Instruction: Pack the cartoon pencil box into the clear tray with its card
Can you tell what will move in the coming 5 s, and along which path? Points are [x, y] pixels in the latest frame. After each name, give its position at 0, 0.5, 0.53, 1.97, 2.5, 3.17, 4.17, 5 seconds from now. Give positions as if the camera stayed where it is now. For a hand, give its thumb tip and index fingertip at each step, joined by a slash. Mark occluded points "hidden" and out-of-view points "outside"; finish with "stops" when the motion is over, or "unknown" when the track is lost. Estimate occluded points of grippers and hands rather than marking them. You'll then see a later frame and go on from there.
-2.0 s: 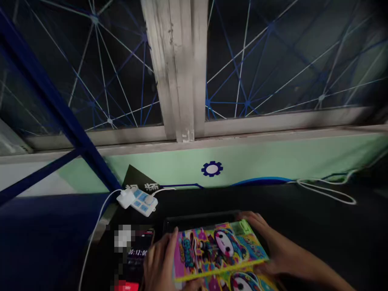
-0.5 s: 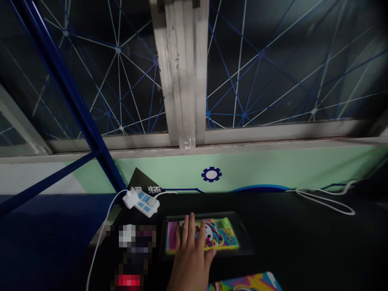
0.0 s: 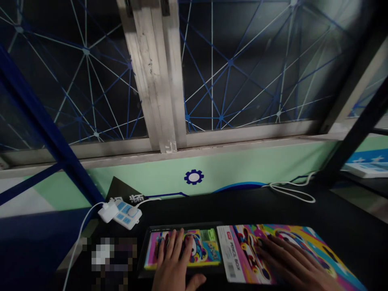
cartoon pencil box: [183, 248] [184, 252] [184, 252] hidden hidden [191, 286] outside hidden
clear plastic tray: [185, 250] [186, 252] [186, 253] hidden hidden outside outside hidden
cartoon backing card: [260, 254] [284, 244] [282, 244] [197, 255] outside outside outside outside
left hand: [195, 274]/[193, 237] [196, 271]/[193, 239] [196, 271]/[193, 239] outside/[139, 274] outside/[141, 277] outside outside unknown

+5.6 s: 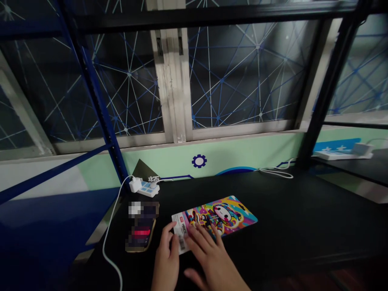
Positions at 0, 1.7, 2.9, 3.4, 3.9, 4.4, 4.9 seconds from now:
cartoon pencil box: hidden [200, 202] [197, 202] [197, 194] [205, 226] [206, 230] [212, 238]
cartoon backing card: [212, 221] [229, 241] [210, 234] stops
left hand: [178, 232]/[177, 224] [200, 207]/[201, 205] [195, 236]/[188, 210] [183, 227]/[169, 207] [181, 248]/[166, 221] [180, 245]/[164, 222] [186, 248]/[175, 231]
right hand: [190, 274]/[183, 237] [199, 273]/[194, 256] [209, 207]/[206, 194] [219, 199]/[212, 191] [235, 231]/[231, 213] [233, 237]/[231, 205] [263, 229]/[234, 219]

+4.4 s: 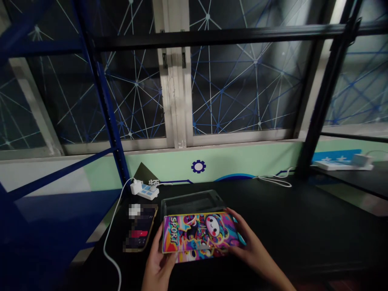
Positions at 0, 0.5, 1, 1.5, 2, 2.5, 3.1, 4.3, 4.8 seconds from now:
cartoon pencil box: [200, 233] [206, 240] [203, 235] [205, 239] [206, 244] [205, 237] [206, 234] [203, 236] [185, 198]
left hand: [175, 245]/[161, 224] [180, 248]/[171, 233] [176, 241]/[173, 235] [177, 250]/[172, 228] [177, 257]/[164, 223] [175, 249]/[167, 225] [182, 262]/[170, 231] [179, 257]/[175, 222] [168, 210]/[165, 195]
right hand: [226, 241]/[226, 210] [253, 233]/[228, 223] [235, 235]/[227, 222] [230, 260]/[223, 227] [229, 233]/[222, 230] [228, 262]/[221, 227] [231, 222]/[226, 214] [234, 263]/[213, 221] [201, 206]/[192, 185]

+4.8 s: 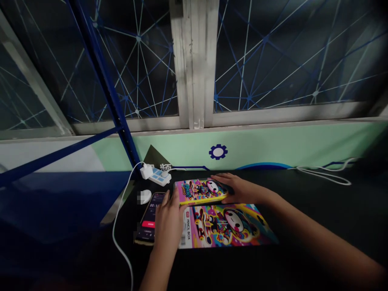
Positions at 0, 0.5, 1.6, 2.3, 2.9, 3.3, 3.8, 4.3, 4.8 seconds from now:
cartoon pencil box: [201, 192] [198, 192] [212, 210] [212, 208] [210, 204] [210, 207] [210, 209] stops
clear plastic tray: [203, 194] [203, 194] [213, 209] [211, 208] [210, 204] [210, 206] [210, 208] stops
cartoon backing card: [226, 226] [226, 226] [319, 221] [316, 216] [306, 217] [312, 220] [319, 226] [332, 232] [295, 222]
left hand: [181, 203]/[177, 186] [192, 196]/[189, 184] [217, 212]/[217, 200] [219, 211]/[218, 201] [222, 210]/[217, 198] [221, 212]/[217, 199] [222, 216]/[217, 202] [218, 215]/[217, 202] [228, 218]/[223, 204]
right hand: [222, 203]/[210, 176] [216, 201]/[207, 182] [322, 228]/[287, 212] [308, 227]/[278, 211] [284, 227]/[264, 214] [289, 233]/[269, 218] [289, 236]/[269, 221] [305, 243]/[283, 227] [270, 235]/[248, 220]

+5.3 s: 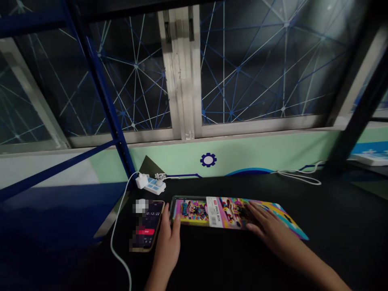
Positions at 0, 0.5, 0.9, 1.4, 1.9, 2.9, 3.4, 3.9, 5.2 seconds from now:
cartoon pencil box: [197, 212] hidden hidden hidden [214, 228] [215, 230] [215, 231] [212, 231] [220, 242]
clear plastic tray: [198, 213] hidden hidden hidden [215, 223] [217, 230] [217, 232] [214, 231] [222, 240]
cartoon backing card: [252, 216] [224, 216] [221, 218] [218, 220] [219, 237] [216, 248] [217, 248] [215, 250] [223, 233]
left hand: [173, 215]/[165, 204] [176, 232]/[171, 217] [182, 225]/[181, 220] [179, 230]/[180, 228] [174, 231]/[176, 221] [186, 254]/[181, 229] [187, 256]/[180, 228] [182, 246]/[175, 225] [167, 246]/[163, 231]
right hand: [244, 225]/[242, 204] [197, 254]/[189, 227] [255, 215]/[256, 222] [257, 224]/[256, 214] [257, 235]/[251, 229] [248, 245]/[247, 229] [241, 254]/[246, 229] [243, 249]/[245, 228] [276, 250]/[273, 228]

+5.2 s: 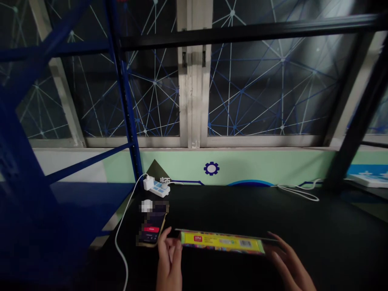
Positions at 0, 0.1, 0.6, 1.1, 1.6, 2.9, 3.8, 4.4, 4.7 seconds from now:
cartoon pencil box: [221, 242] [224, 252] [206, 240] [192, 229] [180, 221] [209, 214] [207, 215] stops
clear plastic tray: [222, 243] [225, 254] [204, 242] [187, 232] [172, 223] [210, 216] stops
cartoon backing card: [224, 234] [225, 240] [219, 233] [227, 237] [225, 221] [240, 257] [223, 250] stops
left hand: [174, 239]/[169, 228] [175, 240]/[173, 228] [179, 244]/[178, 227] [178, 237]/[177, 228] [193, 252]/[193, 230] [196, 227]/[198, 217] [196, 237]/[191, 218] stops
right hand: [273, 252]/[271, 234] [277, 252]/[269, 243] [252, 246]/[253, 234] [209, 266]/[203, 243] [212, 249]/[204, 227] [214, 283]/[203, 261] [221, 218]/[215, 204] [221, 219]/[215, 206] [219, 219]/[217, 203]

